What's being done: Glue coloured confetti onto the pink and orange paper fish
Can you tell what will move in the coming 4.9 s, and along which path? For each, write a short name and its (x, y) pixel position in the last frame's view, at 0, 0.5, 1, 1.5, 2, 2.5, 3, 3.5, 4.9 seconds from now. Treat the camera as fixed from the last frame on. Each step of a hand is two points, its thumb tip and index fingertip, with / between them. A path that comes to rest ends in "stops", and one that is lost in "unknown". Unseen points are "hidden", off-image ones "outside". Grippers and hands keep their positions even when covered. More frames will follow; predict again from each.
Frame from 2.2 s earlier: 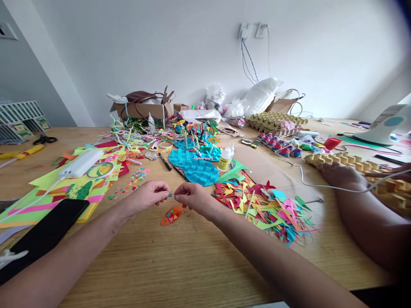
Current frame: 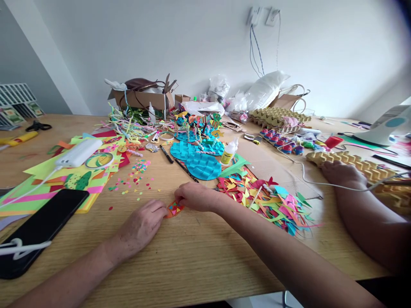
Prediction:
left hand: (161, 213)/(168, 218) (161, 213)/(169, 218) (160, 215)/(168, 219) (161, 214)/(169, 219) (161, 214)/(169, 219) (161, 214)/(169, 219) (152, 189)/(156, 193) (156, 188)/(158, 193) (179, 194)/(178, 198)
right hand: (183, 202)/(178, 206) (182, 202)/(179, 203) (184, 199)/(180, 201) (182, 200)/(178, 201) (180, 201)/(177, 204) (184, 200)/(181, 203) (187, 193)/(182, 197) (188, 197)/(183, 200) (182, 197)/(180, 198)

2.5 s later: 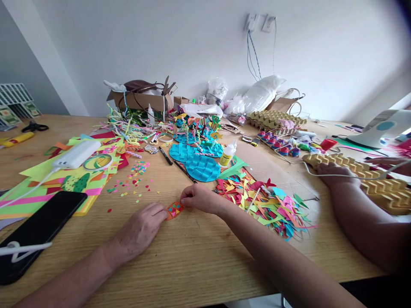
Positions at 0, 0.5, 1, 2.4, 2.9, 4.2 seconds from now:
left hand: (161, 217)/(169, 222) (152, 191)/(155, 195) (156, 190)/(158, 195) (179, 196)/(178, 200) (174, 197)/(176, 202) (179, 198)/(177, 203)

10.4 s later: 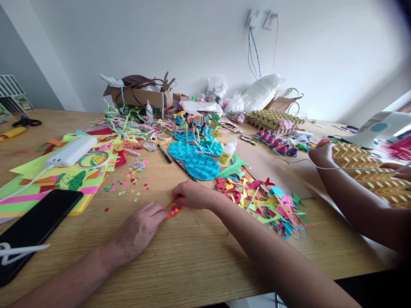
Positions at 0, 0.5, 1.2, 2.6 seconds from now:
orange paper fish: (173, 209) (173, 209) (174, 208) (171, 193)
left hand: (158, 218)/(170, 220) (158, 217)/(170, 220) (158, 217)/(168, 221) (165, 188)/(162, 193)
right hand: (180, 200)/(176, 204) (179, 200)/(176, 203) (186, 195)/(182, 194) (184, 194)/(183, 187)

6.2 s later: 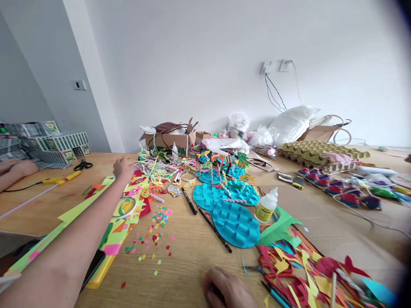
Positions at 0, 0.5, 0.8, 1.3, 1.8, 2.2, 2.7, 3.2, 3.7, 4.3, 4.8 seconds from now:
left hand: (138, 159)/(136, 156) (217, 198)/(223, 195) (225, 238)/(227, 234) (207, 263)/(206, 256) (206, 269)/(208, 264) (205, 271)/(208, 267) (215, 287)/(218, 289) (214, 290)/(218, 297) (211, 285)/(220, 292) (200, 270)/(213, 278) (195, 269)/(213, 269)

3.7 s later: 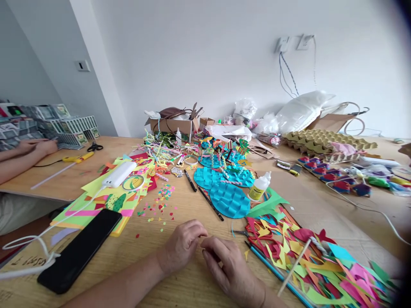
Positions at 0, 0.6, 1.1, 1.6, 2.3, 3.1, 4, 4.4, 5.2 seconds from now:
thin white tape roll: (133, 182) (133, 182) (133, 182) (133, 182) (133, 182) (136, 181) (137, 170) (193, 202) (207, 214)
left hand: (205, 236)/(211, 241) (197, 228)/(207, 233) (193, 228)/(207, 228) (185, 212)/(199, 212) (131, 197)/(135, 192) (141, 185)/(138, 185) (138, 177)/(138, 181) (188, 217)/(187, 220) (153, 179)/(156, 171)
right hand: (207, 253)/(202, 254) (210, 243)/(206, 246) (208, 242)/(202, 243) (208, 239)/(203, 241) (207, 241)/(203, 245) (206, 243)/(202, 249) (206, 242)/(203, 247) (215, 222)/(208, 221) (217, 218)/(216, 223)

